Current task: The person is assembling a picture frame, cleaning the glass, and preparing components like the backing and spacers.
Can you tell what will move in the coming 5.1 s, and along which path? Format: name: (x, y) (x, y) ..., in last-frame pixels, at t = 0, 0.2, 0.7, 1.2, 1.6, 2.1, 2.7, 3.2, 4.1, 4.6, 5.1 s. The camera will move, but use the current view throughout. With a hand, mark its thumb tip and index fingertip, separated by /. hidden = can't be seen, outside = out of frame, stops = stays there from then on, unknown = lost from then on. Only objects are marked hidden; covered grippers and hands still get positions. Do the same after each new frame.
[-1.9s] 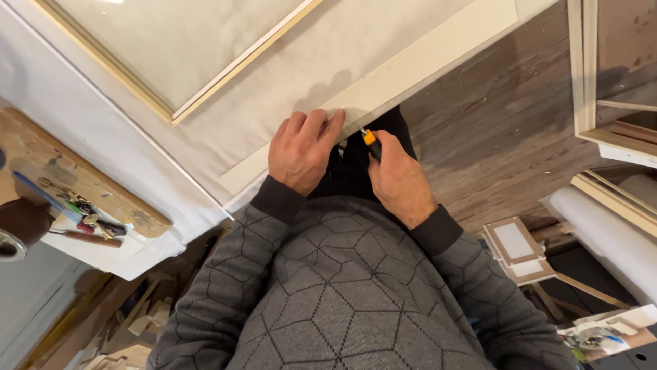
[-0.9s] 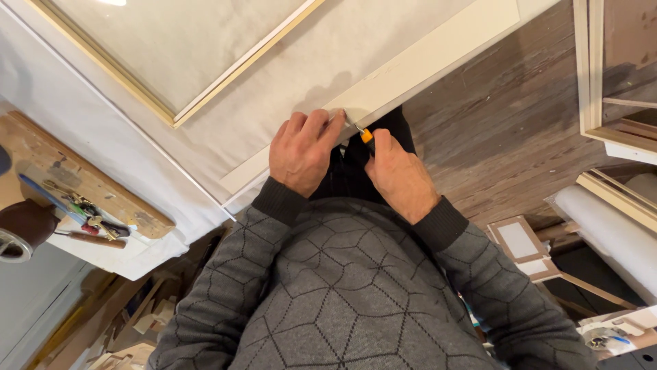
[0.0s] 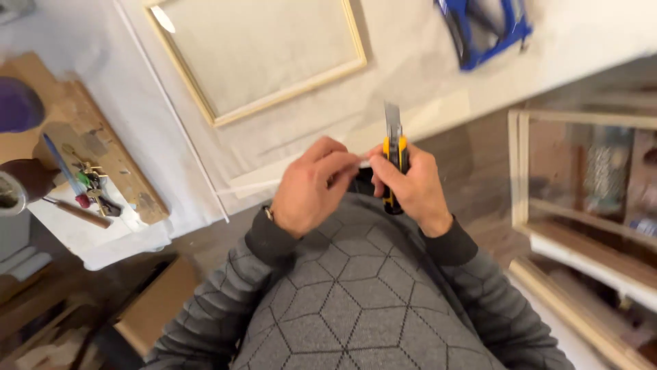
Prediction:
yellow and black utility knife: (394, 164) (387, 157) (377, 175) (382, 183) (381, 188) (384, 203) (403, 199) (396, 185) (396, 180) (389, 177) (389, 176)
thin white spacer strip: (293, 180) (294, 183) (282, 201) (283, 212) (281, 218) (291, 213) (292, 217) (295, 212) (288, 217) (278, 220) (300, 208)
left hand: (348, 169)/(355, 156) (357, 169)/(356, 157) (340, 169)/(338, 158) (343, 180)/(341, 169) (344, 188)/(342, 178) (346, 195)/(345, 172) (361, 202)/(347, 161) (343, 180)/(340, 169) (337, 178)/(344, 153) (332, 180)/(338, 146) (335, 173)/(341, 145)
right hand: (376, 160)/(372, 157) (377, 155)/(372, 130) (361, 172)/(365, 166) (364, 180)/(371, 176) (363, 185)/(370, 182) (365, 202)/(372, 195) (365, 174)/(360, 178) (357, 186)/(365, 164) (360, 157)/(360, 156) (356, 149)/(356, 156) (357, 148)/(354, 152)

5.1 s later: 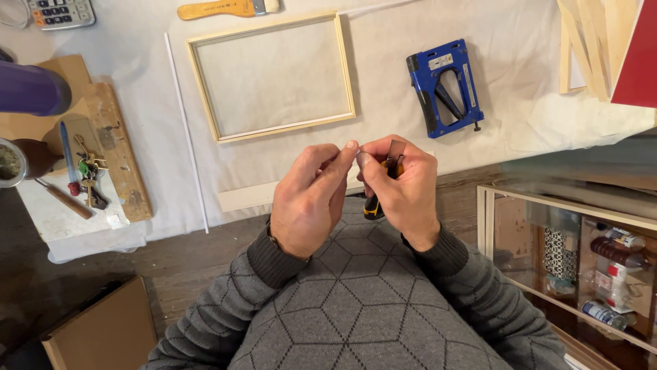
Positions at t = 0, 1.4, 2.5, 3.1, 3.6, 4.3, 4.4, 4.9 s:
yellow and black utility knife: (384, 181) (372, 172) (375, 183) (421, 161) (436, 137) (393, 182) (420, 166) hidden
thin white spacer strip: (310, 193) (309, 192) (306, 196) (335, 170) (349, 139) (313, 204) (310, 197) (317, 191)
left hand: (343, 170)/(355, 142) (347, 166)/(350, 156) (354, 179)/(346, 173) (327, 221)/(321, 215) unknown
right hand: (363, 155)/(359, 158) (364, 161)/(367, 168) (369, 178)/(367, 181) (403, 122)/(397, 129) (433, 91)/(430, 98) (373, 146)/(372, 150) (392, 138)/(398, 133) (428, 144)/(457, 105)

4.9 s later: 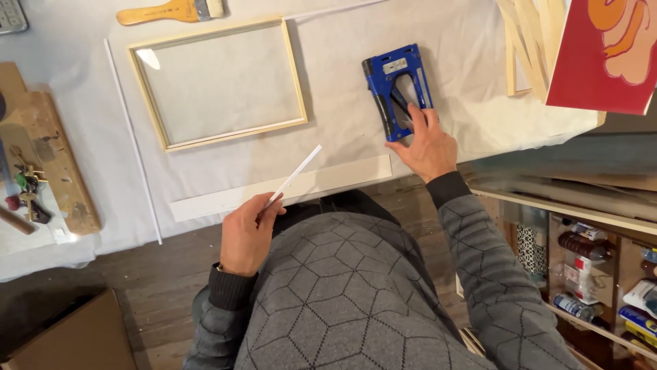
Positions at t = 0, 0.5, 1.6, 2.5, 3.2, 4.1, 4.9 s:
yellow and black utility knife: hidden hidden (324, 233) (316, 246) (270, 292) (265, 299) (265, 297)
thin white spacer strip: (274, 197) (285, 197) (245, 243) (218, 260) (168, 268) (158, 276) (160, 275)
blue staple gun: (398, 92) (452, 82) (465, 91) stops
left hand: (276, 204)/(277, 193) (288, 205)/(286, 194) (274, 235)/(275, 220) (257, 232)/(260, 223) (243, 289)/(236, 279) (238, 300)/(229, 293) (239, 298)/(230, 294)
right hand: (389, 145)/(414, 106) (431, 132)/(463, 97) (298, 207)/(305, 203) (311, 217)/(298, 209) (260, 282)/(255, 272) (254, 290)/(248, 283) (253, 291)/(250, 283)

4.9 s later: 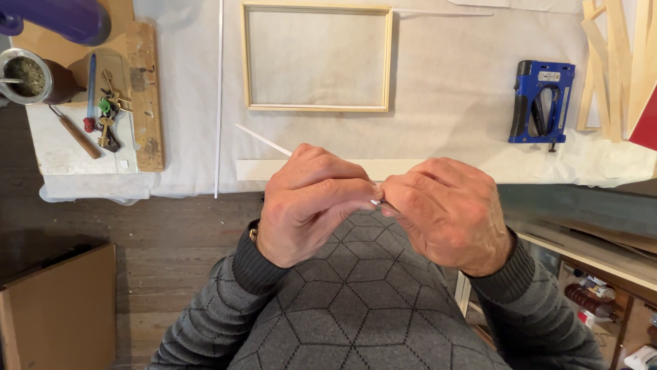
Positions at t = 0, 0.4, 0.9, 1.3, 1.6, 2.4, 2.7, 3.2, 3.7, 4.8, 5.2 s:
yellow and black utility knife: (392, 210) (392, 209) (393, 205) (405, 197) (395, 176) (385, 169) (387, 171) (403, 175) (442, 193) (434, 208) (475, 190)
thin white spacer strip: (307, 164) (303, 162) (302, 158) (322, 159) (319, 157) (316, 153) (319, 155) (338, 153) (384, 158) (410, 136) (355, 148)
left hand: (370, 204)/(371, 194) (370, 206)/(373, 193) (371, 200)/(374, 188) (344, 161)/(345, 162) (340, 150)/(342, 155) (338, 147)/(345, 150) (342, 149)/(349, 151) (361, 149)/(367, 153) (408, 160)/(410, 166) (428, 86)/(442, 73) (252, 102)/(252, 98)
right hand: (375, 206)/(386, 190) (376, 205)/(385, 192) (374, 201)/(384, 187) (417, 178)/(398, 164) (386, 187)/(390, 136) (387, 191)/(376, 132) (387, 193)/(379, 135) (400, 195)/(398, 140) (436, 211)/(447, 158) (417, 217)/(412, 207) (448, 190)/(446, 188)

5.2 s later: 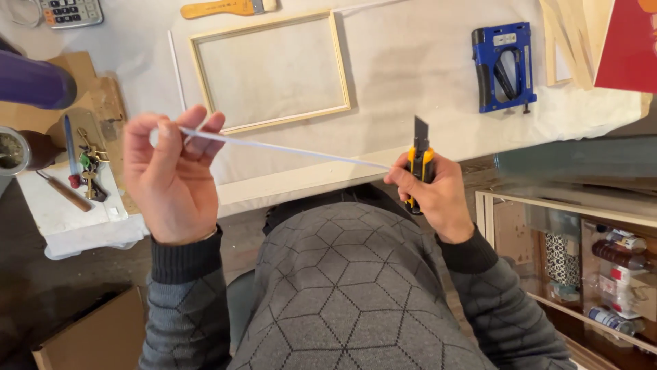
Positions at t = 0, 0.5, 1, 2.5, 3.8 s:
yellow and black utility knife: (419, 169) (357, 161) hidden (346, 187) hidden
thin white spacer strip: (282, 149) (239, 182) (254, 184) (246, 153) (255, 162)
left hand: (163, 124)/(163, 120) (310, 181)/(309, 158) (307, 178)/(308, 161) (317, 180)/(316, 167) (319, 174)/(317, 163)
right hand: (392, 173)/(392, 172) (337, 170)/(342, 159) (351, 175)/(347, 162) (335, 183)/(333, 169) (343, 179)/(346, 167)

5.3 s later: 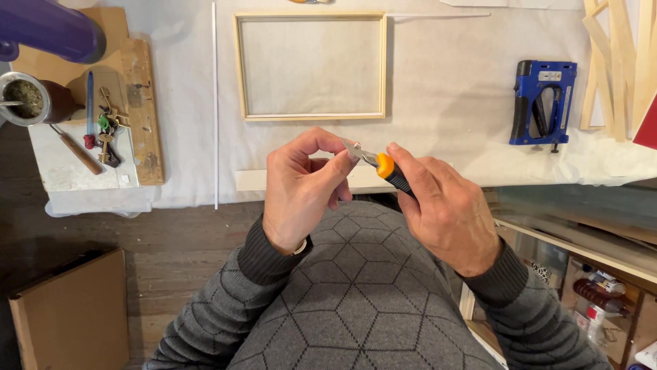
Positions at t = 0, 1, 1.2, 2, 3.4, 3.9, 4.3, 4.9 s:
yellow and black utility knife: (393, 173) (399, 178) (406, 178) (466, 198) (491, 138) stops
thin white spacer strip: (326, 164) (335, 163) (319, 188) (416, 182) (331, 109) (323, 31) (315, 10) (320, 0)
left hand: (352, 151)/(350, 161) (358, 155)/(356, 160) (366, 160)/(365, 161) (437, 180)/(437, 180) (259, 68)/(259, 66) (201, 30)/(197, 25) (245, 13)/outside (248, 5)/outside
right hand: (402, 194)/(394, 143) (403, 195)/(399, 146) (410, 197)/(410, 149) (463, 210)/(481, 167) (406, 148)/(403, 140) (386, 44)/(389, 40) (377, 20)/(378, 16) (385, 7)/outside

